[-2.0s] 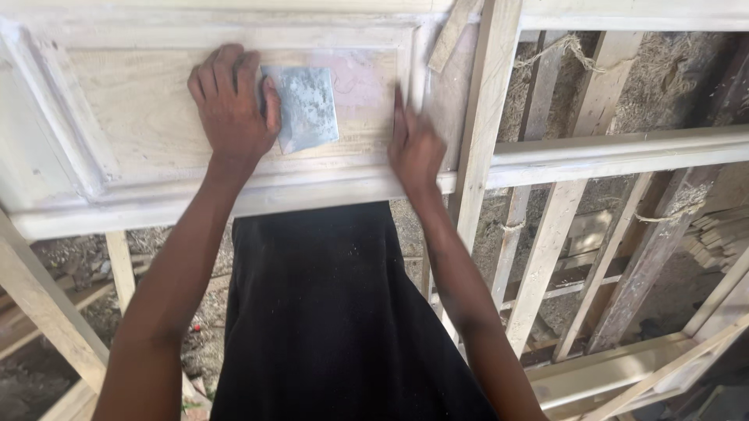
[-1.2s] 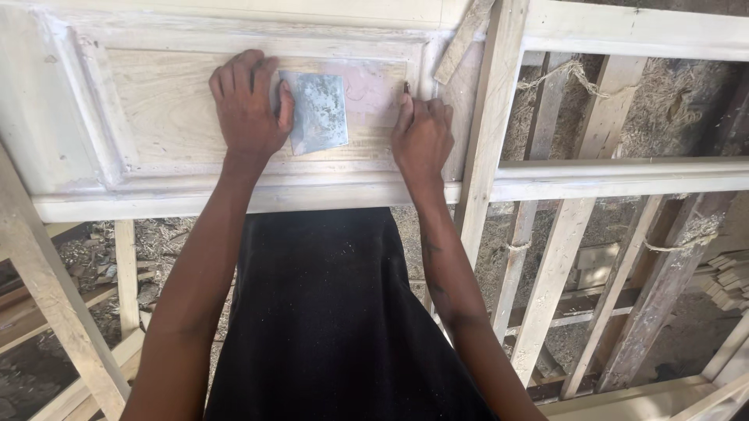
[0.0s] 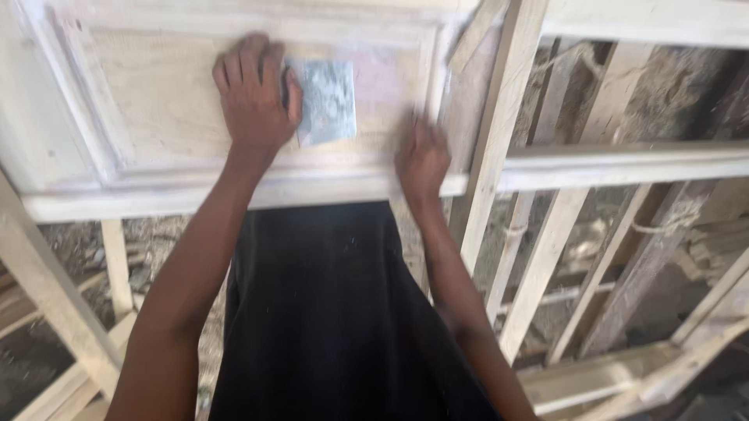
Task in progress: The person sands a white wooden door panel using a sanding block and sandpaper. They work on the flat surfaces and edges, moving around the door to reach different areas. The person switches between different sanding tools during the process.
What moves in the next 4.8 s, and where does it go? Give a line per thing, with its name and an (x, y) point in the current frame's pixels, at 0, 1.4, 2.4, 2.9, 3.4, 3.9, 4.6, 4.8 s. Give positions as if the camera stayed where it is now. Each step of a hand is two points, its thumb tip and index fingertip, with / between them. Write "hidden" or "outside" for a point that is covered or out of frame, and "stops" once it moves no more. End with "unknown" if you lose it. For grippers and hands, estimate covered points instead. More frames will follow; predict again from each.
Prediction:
folded dark red sandpaper: (417, 124) (416, 136) (411, 154) (414, 143) (438, 134) (455, 174) (445, 174) (451, 195)
left hand: (290, 83)/(278, 56) (292, 87)/(281, 59) (294, 99)/(284, 72) (293, 90)/(281, 65) (313, 98)/(306, 72) (430, 183)/(447, 159) (425, 205)/(438, 178) (408, 212)/(416, 184)
right hand: (417, 133)/(416, 118) (414, 140)/(416, 121) (414, 148)/(417, 133) (413, 144)/(416, 129) (448, 141)/(450, 129) (471, 180)/(477, 173) (458, 183)/(463, 176) (459, 204)/(464, 194)

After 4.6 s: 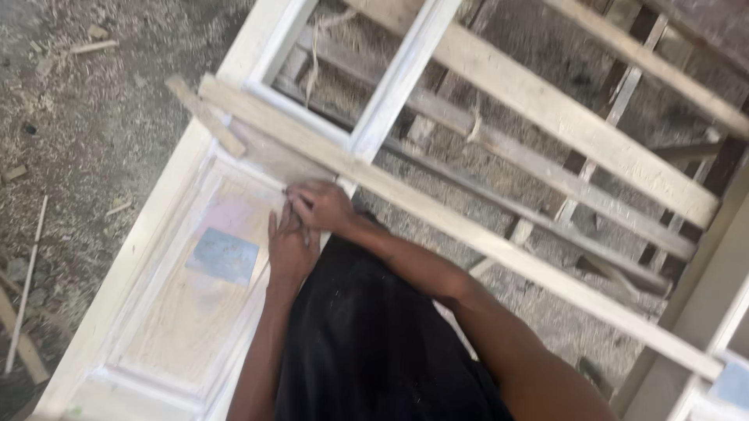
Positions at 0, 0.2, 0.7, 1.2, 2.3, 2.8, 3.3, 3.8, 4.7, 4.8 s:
square blue-grey metal scraper: (224, 256) (224, 256) (224, 256) (224, 256) (214, 243) (198, 261) (203, 257) (410, 154) (413, 106) (415, 110)
folded dark red sandpaper: (294, 196) (320, 195) (394, 304) (391, 274) (358, 281) (264, 234) stops
left hand: (314, 223)/(301, 201) (313, 240)/(299, 220) (305, 304)/(286, 276) (310, 300)/(286, 282) (220, 261)/(184, 260) (209, 257)/(149, 259) (194, 243)/(156, 247) (400, 157)/(393, 159) (384, 181)/(327, 126) (380, 189)/(331, 129)
right hand: (290, 196)/(288, 190) (314, 201)/(311, 192) (393, 306)/(388, 311) (390, 284)/(388, 283) (338, 280)/(337, 283) (258, 249)/(261, 224) (283, 230)/(278, 226) (416, 147)/(413, 136) (406, 97)/(413, 92) (408, 99)/(414, 94)

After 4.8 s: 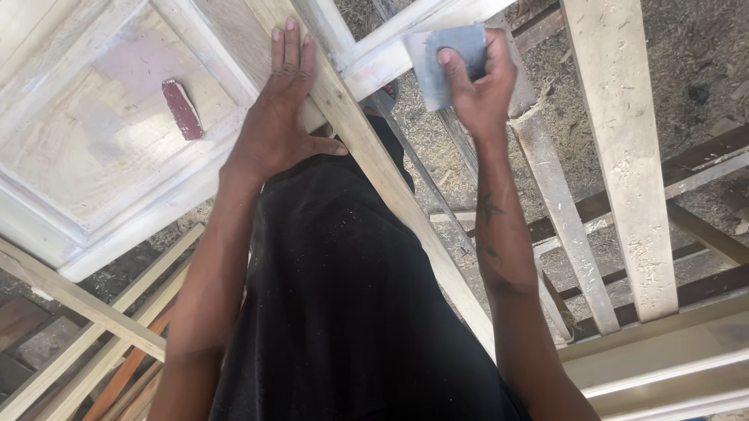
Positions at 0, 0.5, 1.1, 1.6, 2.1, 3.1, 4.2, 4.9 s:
square blue-grey metal scraper: (448, 67) (454, 61) (433, 70) (425, 72) (440, 65) (425, 96) (436, 74) (416, 86)
right hand: (444, 51)/(460, 44) (451, 41)/(467, 32) (427, 54)/(440, 42) (421, 58)/(436, 46) (435, 46)/(455, 41) (433, 89)/(440, 87) (432, 49)/(435, 53) (406, 61)/(413, 62)

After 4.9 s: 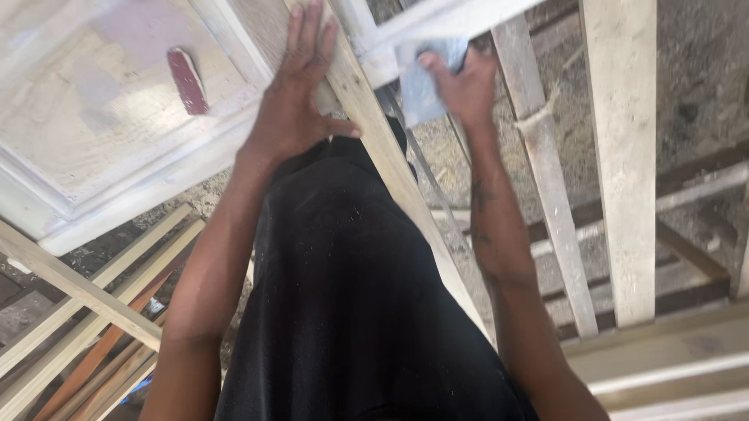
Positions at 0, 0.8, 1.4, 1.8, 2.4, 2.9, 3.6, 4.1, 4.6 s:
square blue-grey metal scraper: (434, 81) (405, 96) (444, 84) (448, 83) (426, 90) (436, 105) (434, 101) (434, 98) (436, 89)
left hand: (355, 143)/(337, 26) (351, 139)/(336, 20) (351, 144)/(333, 22) (352, 143)/(332, 23) (357, 134)/(339, 36) (367, 130)/(313, 45) (409, 92)/(303, 42) (404, 80)/(302, 45) (403, 74)/(303, 42)
right hand: (424, 55)/(430, 57) (399, 80)/(418, 97) (433, 59)/(448, 81) (437, 57)/(448, 75) (424, 69)/(423, 71) (432, 81)/(435, 80) (430, 76)/(433, 74) (414, 78)/(428, 70) (414, 74)/(427, 62)

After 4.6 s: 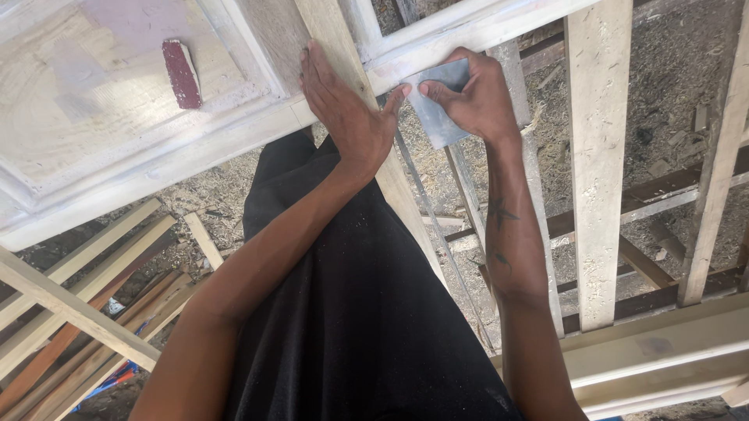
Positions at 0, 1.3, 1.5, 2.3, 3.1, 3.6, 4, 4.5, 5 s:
square blue-grey metal scraper: (440, 103) (428, 100) (435, 112) (437, 125) (448, 94) (422, 101) (412, 104) (425, 102) (489, 83)
left hand: (410, 86)/(316, 47) (399, 103)/(313, 47) (390, 110)/(345, 55) (396, 82)/(389, 73) (365, 102)/outside (365, 109)/(323, 0) (366, 112)/(322, 8) (374, 112)/(329, 3) (394, 98)/(398, 64)
right hand: (420, 87)/(433, 76) (414, 95)/(418, 95) (424, 112)/(427, 105) (431, 107)/(434, 105) (448, 73)/(459, 83) (416, 76)/(427, 81) (405, 85)/(418, 80) (421, 75)/(432, 94) (528, 59)/(507, 68)

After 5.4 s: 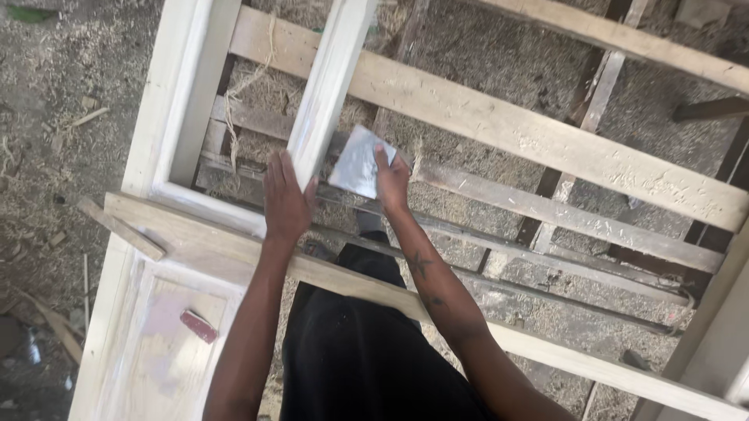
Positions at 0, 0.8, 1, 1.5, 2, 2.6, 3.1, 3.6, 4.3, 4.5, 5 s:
square blue-grey metal scraper: (363, 163) (346, 73) (351, 130) (385, 198) (414, 317) (445, 376) outside outside outside outside outside
left hand: (314, 178)/(281, 151) (311, 177)/(274, 147) (312, 178)/(277, 147) (322, 176)/(276, 147) (313, 191)/(302, 153) (311, 229)/(287, 202) (471, 364)/(465, 340) outside outside outside outside
right hand: (378, 150)/(373, 155) (360, 61)/(359, 64) (367, 115)/(364, 124) (398, 195)/(395, 187) (431, 318)/(427, 303) (467, 383)/(457, 366) outside outside outside outside outside

